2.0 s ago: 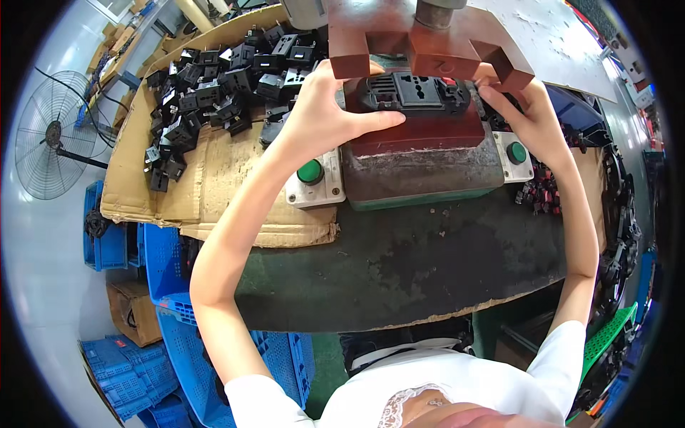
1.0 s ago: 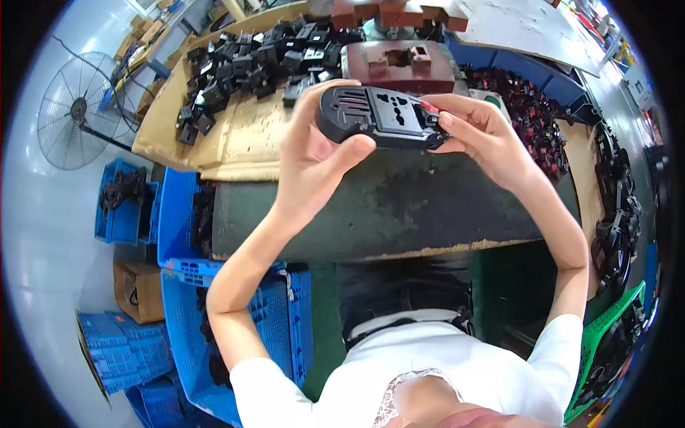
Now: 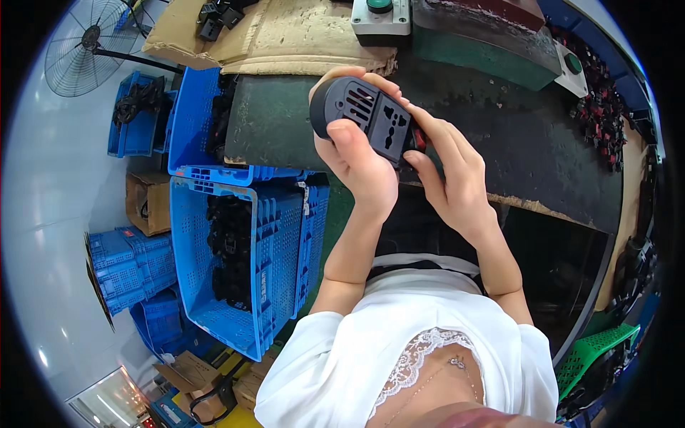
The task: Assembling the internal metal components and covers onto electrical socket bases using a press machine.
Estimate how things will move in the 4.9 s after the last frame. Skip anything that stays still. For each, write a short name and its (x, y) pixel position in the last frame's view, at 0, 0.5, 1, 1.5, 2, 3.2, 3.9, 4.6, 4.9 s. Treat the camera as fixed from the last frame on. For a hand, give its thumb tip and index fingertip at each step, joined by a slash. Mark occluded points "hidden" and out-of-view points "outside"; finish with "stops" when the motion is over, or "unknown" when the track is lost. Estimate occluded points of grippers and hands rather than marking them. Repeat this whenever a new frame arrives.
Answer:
black oval cover with socket: (366, 121) (368, 119) (372, 118) (371, 113) (364, 112) (381, 104) (404, 115) (406, 117) (364, 146)
red rocker switch: (417, 139) (417, 140) (418, 137) (419, 134) (422, 134) (420, 130) (424, 137) (431, 135) (607, 129)
left hand: (299, 140)/(361, 71) (326, 132)/(364, 71) (382, 123)/(369, 72) (349, 98)/(362, 68) (285, 100)/(347, 67) (315, 78)/(364, 66) (339, 79)/(395, 75) (328, 88)/(390, 75) (284, 125)/(339, 100)
right hand: (404, 155)/(414, 105) (429, 143)/(411, 111) (415, 144)/(409, 111) (435, 128)/(417, 105) (436, 128)/(418, 114) (434, 146)/(432, 116) (432, 158)/(440, 126) (436, 158)/(446, 120) (606, 133)/(615, 121)

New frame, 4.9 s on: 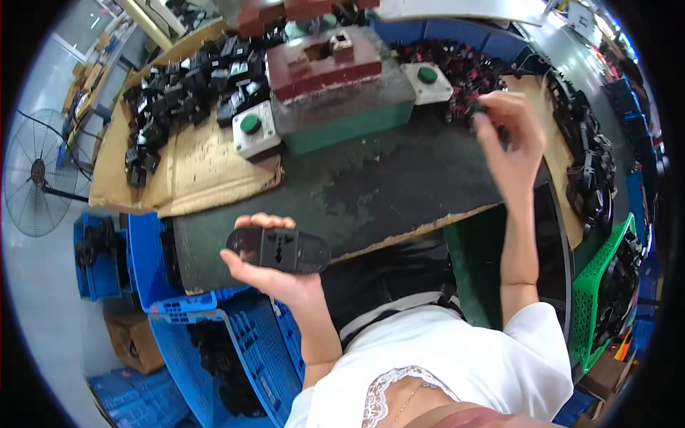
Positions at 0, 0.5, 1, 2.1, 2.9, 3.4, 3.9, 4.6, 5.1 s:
black oval cover with socket: (278, 249) (273, 241) (290, 214) (282, 128) (319, 47) stops
red rocker switch: hidden hidden hidden (459, 45) (375, 24) (343, 34) stops
left hand: (217, 254)/(248, 220) (215, 250)/(241, 214) (269, 211)/(251, 193) (286, 161)/(263, 121) (319, 66)/(303, 33) (266, 128)/(251, 107) (265, 126)/(249, 118) (261, 132)/(253, 123) (264, 129)/(251, 126)
right hand: (479, 116)/(481, 99) (520, 27)/(524, 24) (480, 71)/(473, 61) (462, 45)/(453, 33) (381, 31)/(372, 16) (349, 39)/(346, 35) (353, 38)/(343, 27) (435, 55)/(428, 44) (432, 79)/(427, 64)

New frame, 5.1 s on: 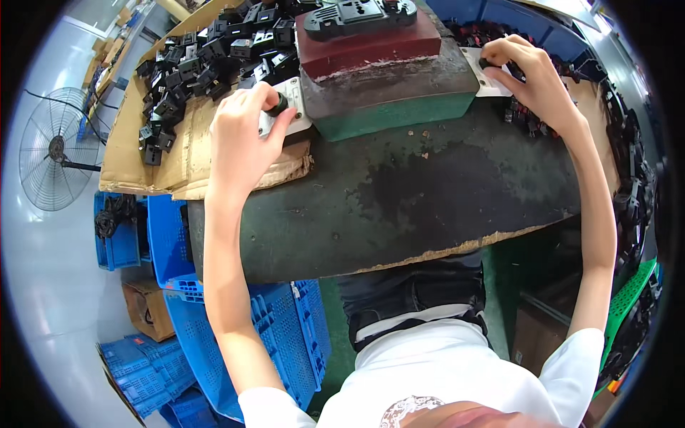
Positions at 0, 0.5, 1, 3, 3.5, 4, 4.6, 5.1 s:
black oval cover with socket: (360, 18) (364, 9) outside hidden hidden hidden hidden hidden
red rocker switch: (391, 4) outside outside hidden hidden hidden hidden hidden
black oval socket cover: hidden hidden hidden hidden outside (360, 17) stops
black square socket insert: hidden hidden hidden hidden hidden hidden (196, 86) (215, 108)
left hand: (288, 110)/(272, 107) (270, 98)/(261, 91) (357, 23)/outside (156, 283)/(158, 280) (176, 212)/(170, 202) (263, 94)/(238, 88) (196, 95)/(196, 82) (203, 87)/(212, 89)
right hand: (491, 70)/(487, 51) (495, 71)/(480, 35) (601, 89)/(604, 77) unknown

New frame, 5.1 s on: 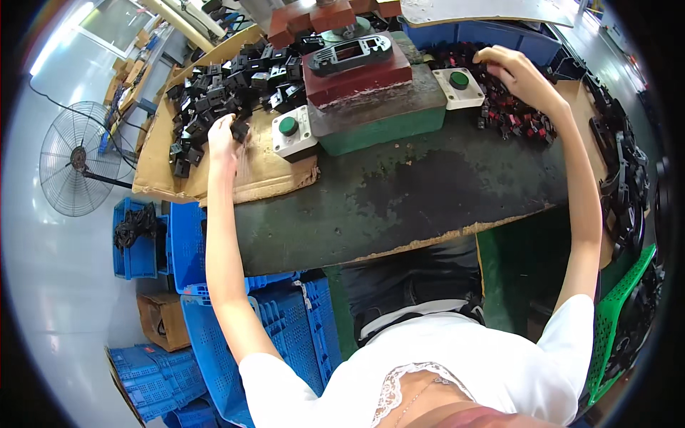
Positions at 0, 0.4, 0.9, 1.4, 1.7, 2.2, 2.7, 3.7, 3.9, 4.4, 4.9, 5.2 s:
black square socket insert: (239, 131) (254, 117) (261, 138) (303, 84) (340, 45) (343, 44) (346, 43) (347, 49) stops
red rocker switch: (478, 62) (459, 42) (421, 29) (371, 36) (371, 36) (371, 38) stops
left hand: (228, 112)/(236, 114) (262, 106)/(253, 113) (266, 146)/(256, 121) (303, 42)/(306, 36) (346, 52)/(337, 34) (353, 57)/(344, 34) (351, 54)/(346, 35) (293, 132)/(290, 119) (292, 134)/(288, 121) (289, 132)/(287, 125) (284, 125)/(283, 119) (335, 80)/(310, 52)
right hand: (490, 68)/(481, 60) (461, 49)/(452, 38) (428, 40)/(417, 25) (380, 36)/(376, 27) (380, 41)/(375, 33) (378, 39)/(375, 33) (378, 41)/(370, 33) (381, 40)/(370, 30) (411, 33)/(403, 21) (469, 87)/(464, 72) (467, 87)/(464, 74) (475, 87)/(468, 74)

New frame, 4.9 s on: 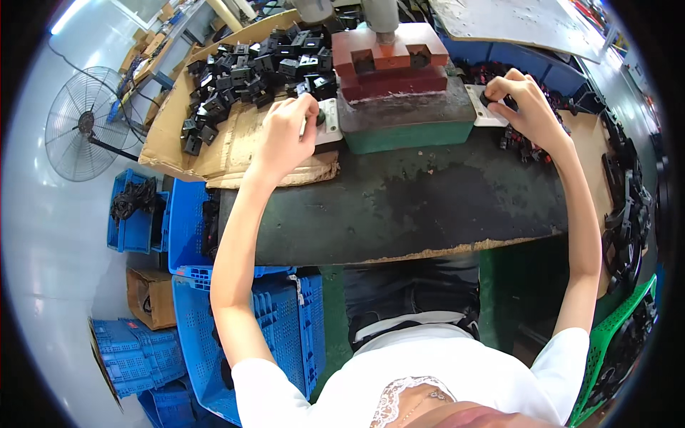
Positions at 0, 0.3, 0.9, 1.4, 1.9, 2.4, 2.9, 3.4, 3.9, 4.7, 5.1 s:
black oval socket cover: (391, 57) (391, 57) (346, 70) (210, 149) (163, 208) (161, 199) hidden hidden hidden hidden hidden
black square socket insert: (391, 51) (391, 51) (348, 69) (207, 151) (157, 207) (159, 197) hidden hidden hidden hidden hidden
red rocker switch: (415, 49) (415, 49) (375, 64) (227, 133) (167, 190) (167, 182) hidden hidden hidden hidden hidden
black oval socket cover: hidden hidden hidden hidden hidden hidden hidden hidden (604, 164) (628, 179) (406, 73)
left hand: (312, 116)/(313, 110) (372, 79)/(349, 47) (350, 90)/(329, 52) (239, 163)/(196, 131) (182, 212)/(155, 190) (183, 212)/(147, 189) (323, 181)/(342, 158) (606, 172)/(604, 167) (614, 192)/(605, 170) (606, 178)/(614, 170) (392, 99)/(393, 90)
right hand: (497, 108)/(496, 95) (504, 109)/(500, 96) (502, 108)/(498, 95) (502, 104)/(500, 94) (505, 101)/(502, 92) (503, 103)/(501, 94) (485, 109)/(488, 100) (472, 103)/(474, 98) (464, 99)/(464, 93) (483, 108)/(483, 100) (489, 107)/(494, 96)

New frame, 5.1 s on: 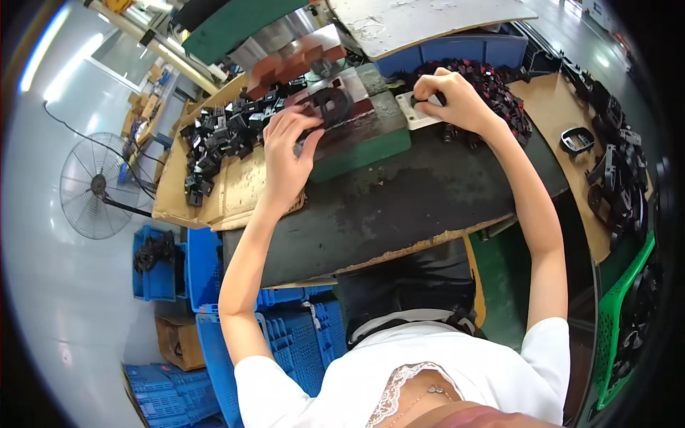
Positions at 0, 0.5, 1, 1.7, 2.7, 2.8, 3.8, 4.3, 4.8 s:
black oval socket cover: (321, 109) (328, 90) (322, 91) stops
red rocker switch: hidden hidden hidden (432, 61) (343, 73) (344, 72) (342, 79) stops
black square socket insert: hidden hidden hidden (253, 129) (262, 135) (262, 135) (260, 143) (263, 93) hidden
left hand: (324, 132)/(321, 124) (327, 103)/(322, 91) (324, 106)/(319, 81) (261, 133)/(256, 119) (267, 145)/(257, 123) (266, 146)/(258, 125) (273, 148)/(256, 140) (266, 103)/(263, 87) (296, 87)/(290, 74)
right hand: (423, 107)/(424, 95) (480, 66)/(481, 53) (472, 68)/(460, 56) (441, 66)/(428, 55) (352, 75)/(338, 64) (352, 75)/(338, 65) (343, 77)/(337, 70) (402, 73)/(396, 65) (424, 69)/(421, 66)

